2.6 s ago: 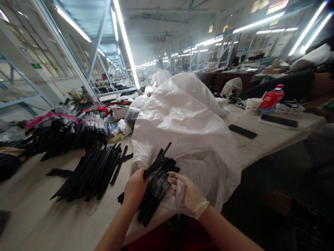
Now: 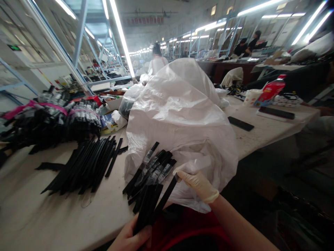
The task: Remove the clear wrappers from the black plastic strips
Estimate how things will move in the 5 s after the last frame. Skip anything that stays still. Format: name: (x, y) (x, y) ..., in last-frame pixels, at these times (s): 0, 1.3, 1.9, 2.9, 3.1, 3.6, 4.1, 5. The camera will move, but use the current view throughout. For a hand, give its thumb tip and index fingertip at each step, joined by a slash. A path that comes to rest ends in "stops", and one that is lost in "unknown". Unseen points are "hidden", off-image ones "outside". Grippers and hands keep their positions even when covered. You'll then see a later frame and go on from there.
handful of black plastic strips: (150, 206) (143, 187) (141, 178) (152, 194) (153, 196) (157, 200) (155, 201) (155, 194)
bunch of clear plastic wrappers: hidden (173, 205) (175, 189) (176, 188) hidden hidden hidden hidden
left hand: (154, 222)/(153, 223) (147, 191)/(144, 195) (145, 180)/(144, 180) (153, 199)/(155, 201) (155, 207)/(157, 208) (161, 209)/(161, 214) (159, 210)/(159, 216) (161, 208)/(161, 208)

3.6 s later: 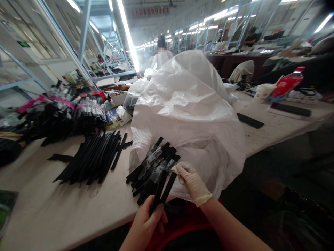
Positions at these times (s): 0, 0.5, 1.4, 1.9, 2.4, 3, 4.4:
handful of black plastic strips: (161, 193) (159, 194) (159, 187) (151, 193) (135, 164) (162, 182) (155, 196)
left hand: (165, 202)/(165, 206) (162, 203)/(162, 208) (165, 200)/(164, 201) (153, 202)/(149, 208) (139, 169)/(137, 174) (169, 187)/(168, 187) (156, 204)/(156, 203)
right hand: (177, 165)/(174, 171) (179, 164)/(182, 176) (168, 182)/(166, 186) (171, 175)/(165, 178) (172, 169)/(165, 169) (174, 161)/(167, 159) (169, 179)/(170, 183)

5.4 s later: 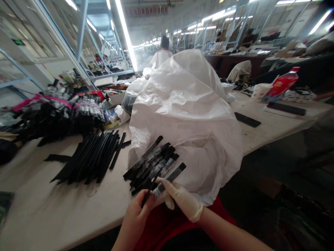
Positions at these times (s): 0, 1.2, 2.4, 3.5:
handful of black plastic strips: (159, 185) (144, 163) (164, 196) (170, 187)
left hand: (153, 195)/(155, 199) (140, 176)/(142, 170) (157, 206)/(157, 197) (162, 198)/(166, 201)
right hand: (166, 178)/(153, 183) (191, 151)/(191, 152) (175, 174)/(174, 180) (178, 172)/(163, 173)

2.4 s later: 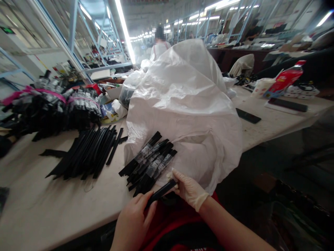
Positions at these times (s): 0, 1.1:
handful of black plastic strips: (161, 192) (167, 182)
left hand: (154, 202)/(154, 192) (159, 193)/(163, 196)
right hand: (173, 170)/(171, 176) (176, 168)/(160, 169)

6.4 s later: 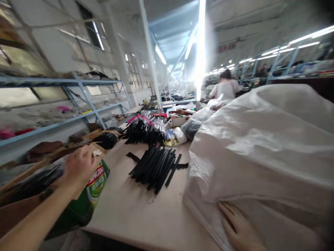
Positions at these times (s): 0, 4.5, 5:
right hand: (225, 217)/(217, 204) outside outside

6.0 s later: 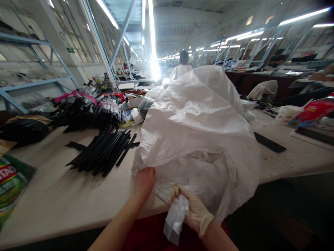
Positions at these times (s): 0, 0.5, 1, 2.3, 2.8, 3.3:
bunch of clear plastic wrappers: (176, 216) (177, 215) (178, 222) outside (235, 239) (203, 241)
left hand: (154, 173)/(155, 175) (165, 197)/(164, 200) (158, 190)/(158, 192) (185, 177)/(182, 172) (185, 175)/(183, 179) (194, 208)/(190, 198)
right hand: (176, 184)/(176, 184) (171, 189)/(169, 186) (171, 191)/(170, 191) outside/(280, 235) (226, 201)/(224, 200) (191, 199)/(188, 205)

